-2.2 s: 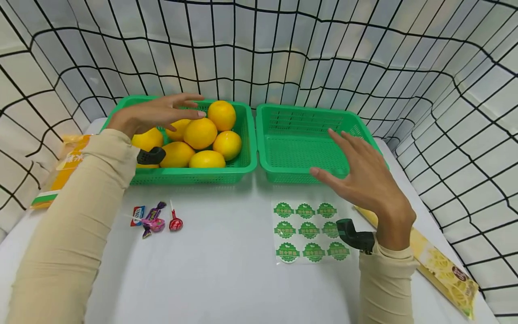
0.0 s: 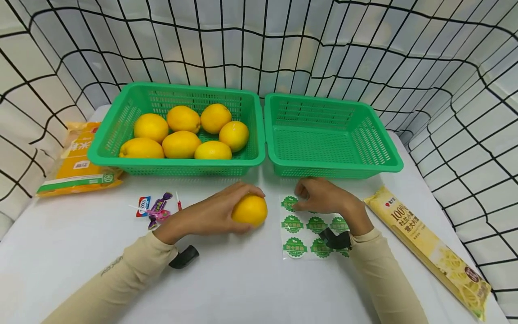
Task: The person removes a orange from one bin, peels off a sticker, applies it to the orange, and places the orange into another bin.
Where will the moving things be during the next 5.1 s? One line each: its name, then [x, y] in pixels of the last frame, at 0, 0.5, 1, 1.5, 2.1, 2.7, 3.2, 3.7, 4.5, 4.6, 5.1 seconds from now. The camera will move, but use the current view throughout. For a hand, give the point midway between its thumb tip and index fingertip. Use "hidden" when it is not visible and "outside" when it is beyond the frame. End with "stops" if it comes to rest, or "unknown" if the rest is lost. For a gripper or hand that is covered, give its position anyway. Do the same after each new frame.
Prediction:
round green sticker: [291, 203] [291, 204] [290, 195] [259, 204] [257, 206] [253, 202] [257, 201] stops
left hand: [247, 211] [244, 205] [246, 204] [246, 204] [246, 205] [241, 202] stops
right hand: [284, 202] [286, 200] [287, 195] [258, 199] [254, 201] [249, 206] [256, 203] [259, 205] [260, 206] [257, 206] [248, 209]

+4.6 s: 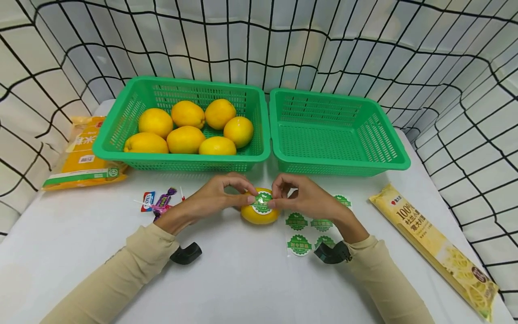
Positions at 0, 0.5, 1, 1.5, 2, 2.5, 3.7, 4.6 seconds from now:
yellow orange: [260, 206] [260, 206] [264, 209] [292, 217] [347, 181] [318, 132] [293, 127] [294, 128]
round green sticker: [262, 202] [264, 201] [269, 205] [296, 208] [358, 175] [327, 125] [296, 119] [297, 121]
left hand: [245, 197] [244, 197] [247, 196] [277, 162] stops
right hand: [262, 203] [253, 206] [256, 211] [281, 217] [332, 179] [309, 132] [280, 125] [289, 116]

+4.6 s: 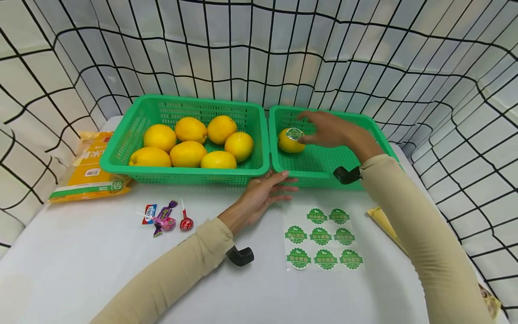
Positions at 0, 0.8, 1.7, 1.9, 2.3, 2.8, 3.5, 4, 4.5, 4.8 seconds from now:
yellow orange: [191, 131] [191, 131] [191, 131] [191, 131] [194, 132] [193, 129] [220, 134] [251, 227] [257, 221] [259, 218]
left hand: [277, 175] [245, 175] [192, 108] [193, 112] [197, 127] [195, 123] [212, 125] [247, 222] [255, 217] [249, 215]
right hand: [288, 130] [264, 162] [257, 162] [257, 161] [257, 162] [257, 161] [258, 162] [259, 163] [265, 161] [277, 193]

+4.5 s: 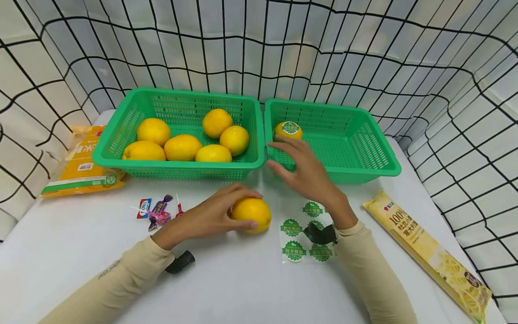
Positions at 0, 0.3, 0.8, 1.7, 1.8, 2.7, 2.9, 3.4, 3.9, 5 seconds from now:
yellow orange: [252, 215] [254, 212] [256, 208] stops
round green sticker: [291, 228] [291, 228] [292, 227] [265, 204] [265, 204] [259, 199] stops
left hand: [250, 212] [244, 209] [244, 202] [246, 201] [245, 201] [241, 199] stops
right hand: [260, 155] [272, 187] [282, 222] [263, 197] [260, 196] [254, 206] [254, 205] [259, 203] [252, 203] [256, 201]

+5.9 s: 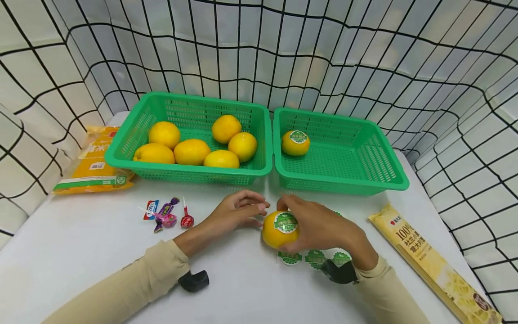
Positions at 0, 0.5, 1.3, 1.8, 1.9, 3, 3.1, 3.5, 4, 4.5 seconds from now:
yellow orange: [281, 230] [339, 198] [334, 143] [328, 147] stops
round green sticker: [286, 222] [350, 190] [341, 136] [330, 138] [328, 139] [326, 140] [327, 140] stops
left hand: [255, 203] [283, 179] [278, 177] [277, 178] [277, 179] [275, 179] [276, 179] [276, 179] [273, 192] [248, 181]
right hand: [270, 229] [324, 196] [320, 141] [309, 144] [309, 145] [308, 146] [309, 146] [313, 143] [310, 140] [267, 161]

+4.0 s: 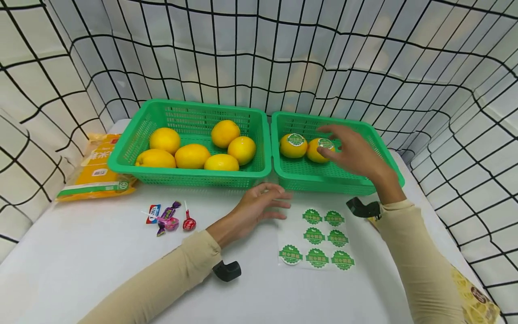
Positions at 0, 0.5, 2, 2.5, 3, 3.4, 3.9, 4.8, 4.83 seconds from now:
yellow orange: [226, 134] [226, 134] [226, 133] [222, 134] [231, 122] [244, 197] [247, 221] [254, 219] [254, 219]
left hand: [273, 193] [248, 182] [227, 126] [223, 126] [227, 112] [240, 182] [246, 215] stops
right hand: [307, 142] [266, 163] [260, 164] [260, 164] [260, 165] [262, 164] [261, 164] [281, 242] [281, 242]

